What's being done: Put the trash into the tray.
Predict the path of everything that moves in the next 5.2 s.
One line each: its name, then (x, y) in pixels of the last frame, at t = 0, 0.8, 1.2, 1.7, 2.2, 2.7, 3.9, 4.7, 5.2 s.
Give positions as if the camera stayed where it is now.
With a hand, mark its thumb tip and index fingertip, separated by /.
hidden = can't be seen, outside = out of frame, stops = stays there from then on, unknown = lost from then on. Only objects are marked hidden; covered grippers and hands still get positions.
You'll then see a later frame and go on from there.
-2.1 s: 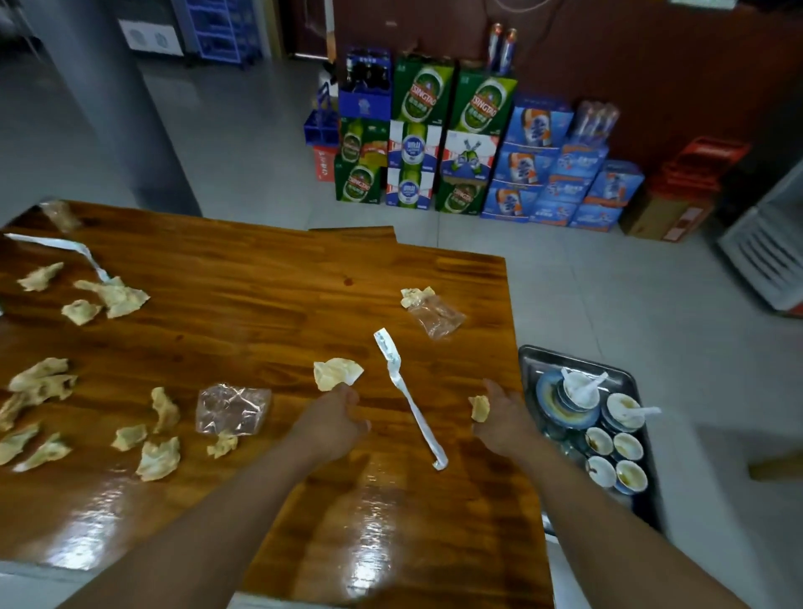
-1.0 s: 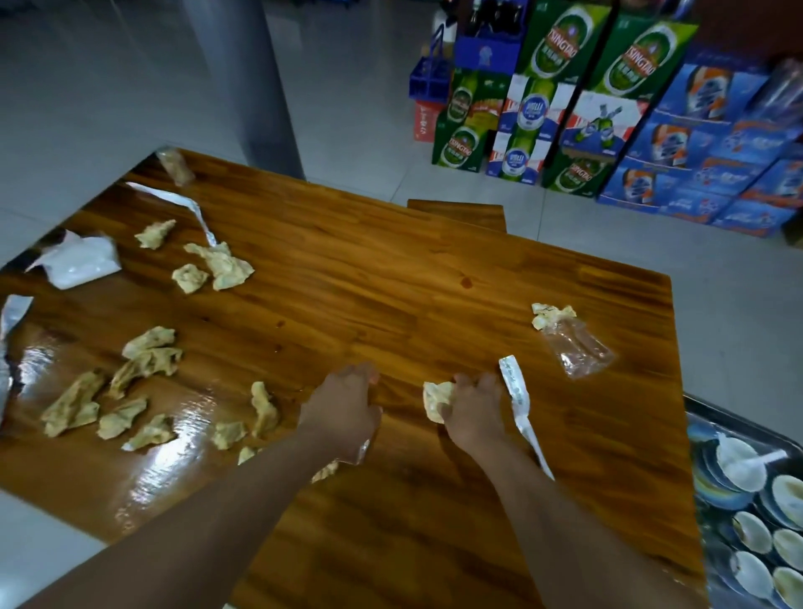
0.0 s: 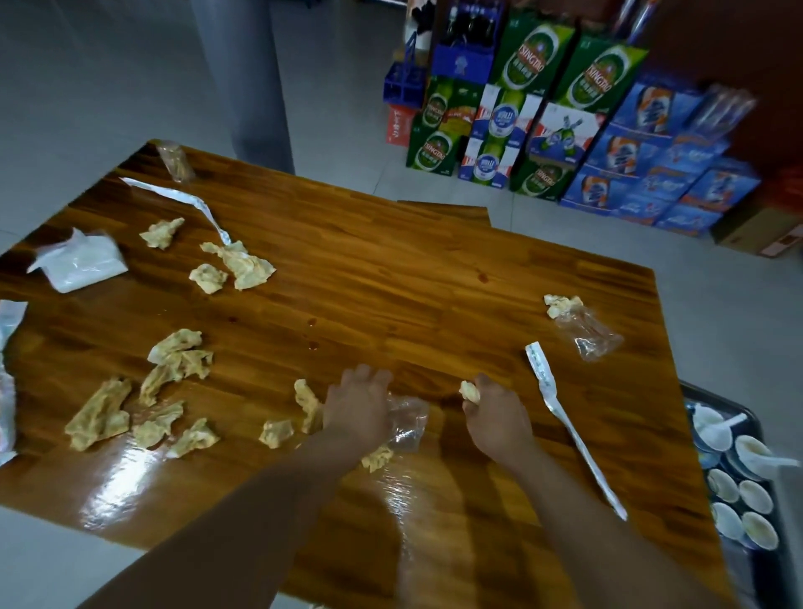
clear plastic wrap: (401, 422) (585, 349) (592, 359) (594, 360) (551, 310) (503, 321) (251, 451) (221, 463) (192, 474)
clear plastic wrapper: (590, 334) (590, 334) (606, 337) (591, 352) (536, 315) (491, 325) (267, 435) (234, 449) (207, 458)
crumpled yellowish tissue wad: (469, 392) (630, 372) (640, 363) (632, 365) (578, 313) (541, 319) (360, 463) (293, 447) (286, 443)
crumpled yellowish tissue: (307, 404) (307, 404) (307, 404) (307, 404) (307, 404) (307, 404) (307, 404) (290, 413) hidden
crumpled yellowish tissue: (314, 463) (314, 463) (314, 463) (314, 463) (314, 463) (314, 463) (314, 463) (279, 445) hidden
left hand: (398, 411)/(391, 369) (550, 329)/(562, 329) (577, 344)/(590, 340) (582, 338)/(601, 335) (533, 307)/(551, 272) (482, 308)/(500, 284) (232, 429)/(255, 383) (196, 444)/(213, 397) (159, 452)/(180, 405)
right hand: (466, 396)/(469, 381) (639, 378)/(641, 371) (650, 364)/(650, 355) (642, 366)/(639, 357) (591, 322)/(590, 290) (564, 318)/(552, 299) (378, 463)/(359, 436) (293, 458)/(261, 427) (289, 437)/(267, 413)

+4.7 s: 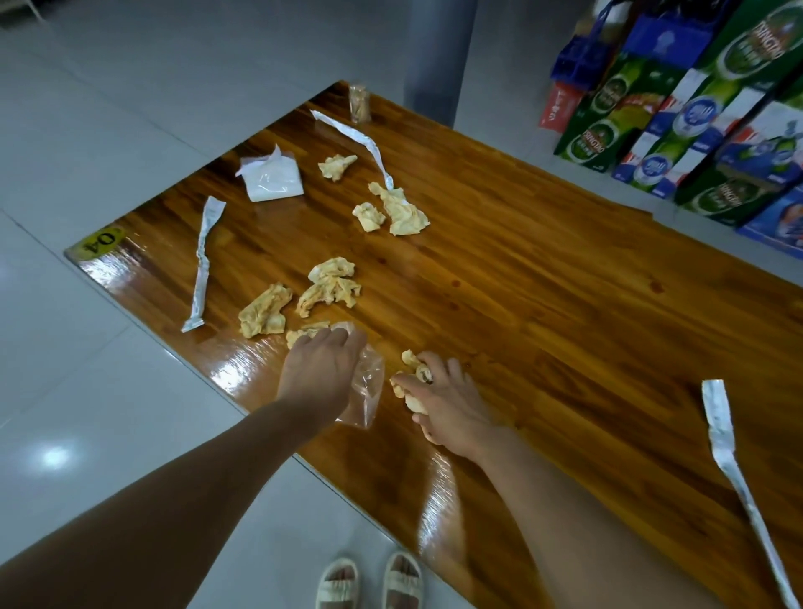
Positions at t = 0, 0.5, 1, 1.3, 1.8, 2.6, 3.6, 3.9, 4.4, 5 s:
clear plastic wrap: (363, 388) (342, 388) (251, 350) (246, 348) (249, 318) (268, 314) (548, 476) outside outside outside
clear plastic wrapper: (366, 380) (345, 380) (247, 341) (241, 338) (248, 308) (268, 304) (556, 468) outside outside outside
crumpled yellowish tissue wad: (414, 398) (411, 392) (323, 343) (322, 352) (336, 288) (354, 303) (664, 483) outside outside outside
twisted yellowish tissue: (330, 285) (330, 285) (330, 285) (330, 285) (320, 293) (339, 311) (654, 523) outside outside outside
left hand: (341, 363)/(364, 325) (314, 359)/(338, 323) (223, 326)/(237, 285) (214, 334)/(229, 300) (230, 296)/(246, 250) (242, 287)/(261, 248) (535, 490)/(607, 423) outside outside outside
right hand: (415, 408)/(393, 368) (419, 387)/(403, 357) (304, 328)/(308, 295) (294, 348)/(296, 314) (310, 271)/(321, 246) (334, 289)/(349, 257) (704, 505)/(755, 470) outside outside outside

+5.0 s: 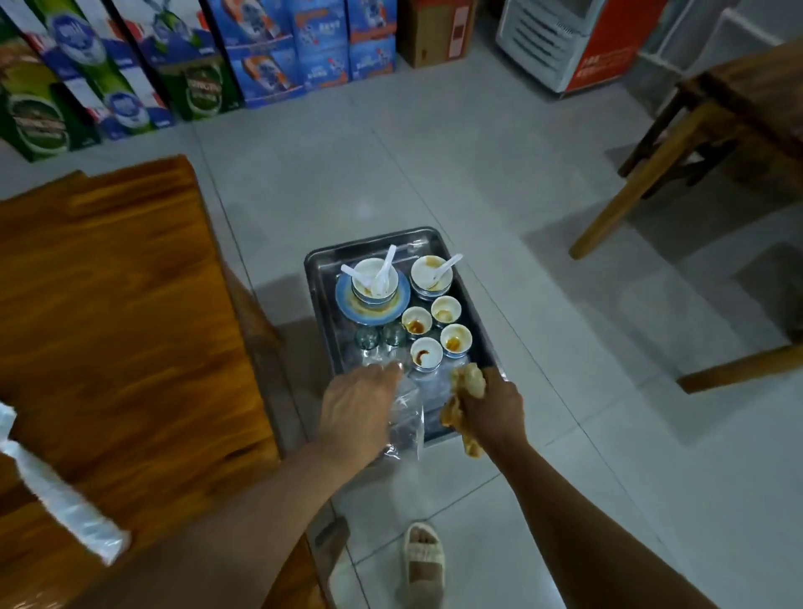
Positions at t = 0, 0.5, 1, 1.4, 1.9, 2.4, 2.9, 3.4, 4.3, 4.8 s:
long white chopstick wrapper: (44, 483) (44, 483) (44, 483) (44, 483) (44, 483) (44, 483) (44, 483) (44, 483) (44, 483) outside
clear plastic wrap: (405, 421) (408, 424) (410, 410) (428, 345) stops
clear plastic wrapper: (408, 413) (409, 419) (411, 406) (427, 336) (433, 326) (427, 318) stops
crumpled yellowish tissue wad: (465, 397) (454, 384) (446, 389) (451, 386) (452, 399) (452, 399) (452, 399) (452, 399) (452, 399) hidden
twisted yellowish tissue: (459, 418) (447, 404) (443, 402) (450, 399) (450, 405) (450, 405) hidden hidden hidden hidden
left hand: (372, 404)/(399, 368) (391, 401)/(405, 368) (396, 386)/(406, 351) (407, 324)/(419, 300) (419, 331)/(432, 290) (405, 346)/(402, 302) (345, 371)/(318, 309) outside outside outside
right hand: (474, 388)/(473, 387) (449, 378)/(470, 374) (443, 374)/(469, 362) (461, 356)/(464, 343) (466, 367)/(463, 359) (453, 364)/(462, 347) (384, 367)/(394, 327) (160, 520)/(188, 429) outside unknown

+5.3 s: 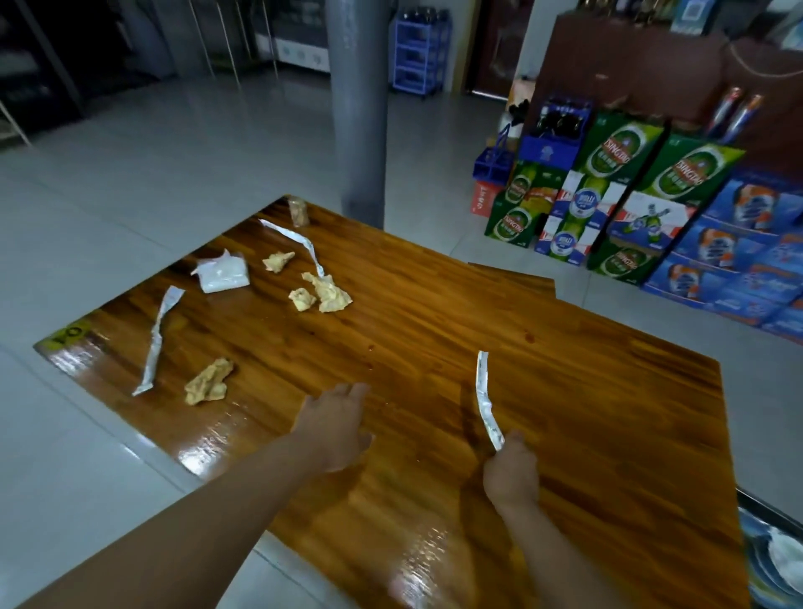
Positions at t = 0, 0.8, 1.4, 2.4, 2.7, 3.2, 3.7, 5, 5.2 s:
long white chopstick wrapper: (488, 414) (227, 320) (165, 311) (291, 241) (314, 224) (329, 230) (375, 238) (369, 277) (355, 283)
long white chopstick wrapper: (157, 338) (157, 338) (157, 338) (272, 239) (299, 223) (324, 226) (363, 228) (356, 266) (341, 272)
long white chopstick wrapper: (299, 239) (299, 239) (299, 239) (299, 239) (299, 239) (301, 227) (335, 226) (327, 265) (311, 269)
wide crumpled yellowish tissue: (329, 293) (329, 293) (329, 293) (329, 293) (329, 293) (329, 293) (329, 293) (285, 294) (260, 311)
small crumpled yellowish tissue: (301, 299) (301, 299) (301, 299) (301, 299) (301, 299) (301, 299) (301, 299) (288, 296) (262, 313)
left hand: (375, 428)/(369, 376) (95, 375)/(97, 336) (83, 333)/(88, 306) (198, 253)/(213, 231) (248, 245)/(259, 224) (279, 264)/(291, 243) (291, 257)/(312, 247) (277, 285)/(292, 281) (252, 302)/(271, 297)
right hand: (508, 458)/(508, 449) (202, 345)/(223, 335) (136, 332)/(162, 327) (272, 255)/(284, 260) (299, 238)/(308, 242) (324, 237)/(332, 240) (357, 246)/(364, 256) (345, 289)/(356, 298) (327, 296)/(340, 306)

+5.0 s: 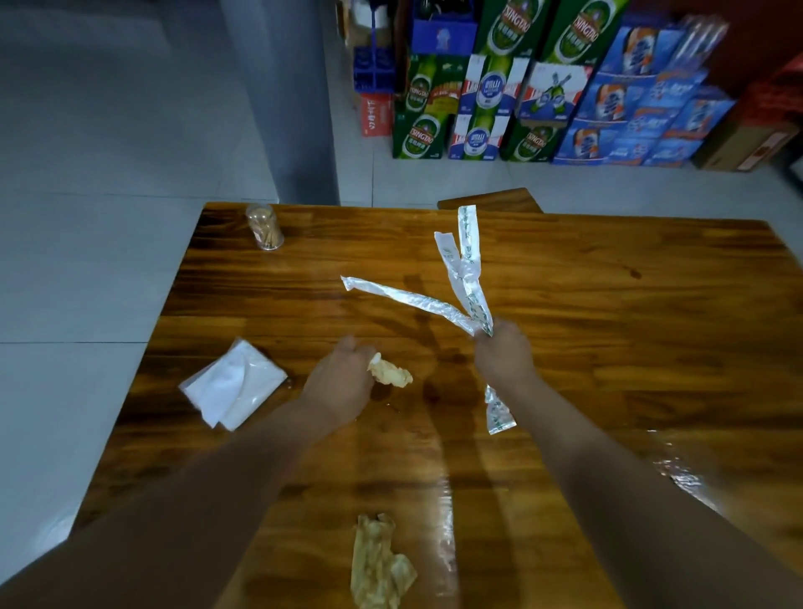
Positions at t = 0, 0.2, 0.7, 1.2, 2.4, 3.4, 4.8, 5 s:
long white chopstick wrapper: (474, 289) (480, 312) (487, 384) (546, 414) outside outside outside outside
long white chopstick wrapper: (459, 284) (463, 306) (471, 379) (528, 410) outside outside outside outside
long white chopstick wrapper: (414, 300) (414, 321) (418, 402) (474, 426) outside outside outside outside
large crumpled brownish tissue: (379, 563) (379, 563) (403, 576) (443, 557) outside outside outside outside
wide crumpled yellowish tissue: (389, 372) (395, 425) (406, 569) (443, 557) outside outside outside outside
small crumpled yellowish tissue: (389, 372) (395, 424) hidden hidden hidden hidden hidden hidden
left hand: (369, 365)/(375, 346) (377, 419)/(385, 391) (408, 591)/(408, 525) (432, 546)/(434, 507) outside outside outside outside
right hand: (480, 326)/(485, 329) (486, 354)/(491, 354) (499, 434)/(501, 429) (556, 467)/(548, 458) outside outside outside outside

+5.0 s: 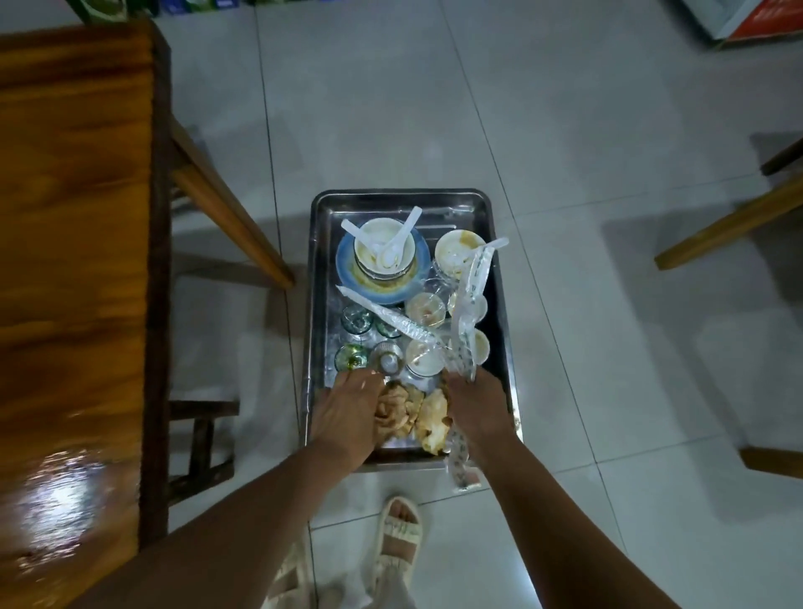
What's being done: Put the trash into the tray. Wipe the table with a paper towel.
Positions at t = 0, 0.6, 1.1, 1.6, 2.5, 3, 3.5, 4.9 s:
long white chopstick wrapper: (469, 320) (347, 289) (308, 363) (322, 367) (326, 383) (240, 425) (240, 425) hidden
long white chopstick wrapper: (462, 320) (352, 291) (310, 344) (321, 361) (325, 377) (249, 421) (249, 421) hidden
long white chopstick wrapper: (395, 319) (357, 275) (309, 332) (316, 343) (313, 342) (236, 434) hidden hidden
large crumpled brownish tissue: (395, 412) (356, 407) (356, 407) (356, 407) (356, 407) hidden hidden hidden
wide crumpled yellowish tissue: (395, 412) (356, 407) (356, 407) (356, 407) (356, 407) hidden hidden hidden
left hand: (375, 418)/(386, 374) (282, 379)/(288, 347) (274, 377)/(293, 346) (294, 391)/(304, 356) (303, 408)/(311, 366) (107, 475)/(102, 384) unknown
right hand: (444, 370)/(439, 378) (357, 354)/(370, 339) (318, 402)/(334, 394) (339, 417)/(381, 377) (367, 438)/(391, 386) (210, 476)/(253, 397) outside unknown

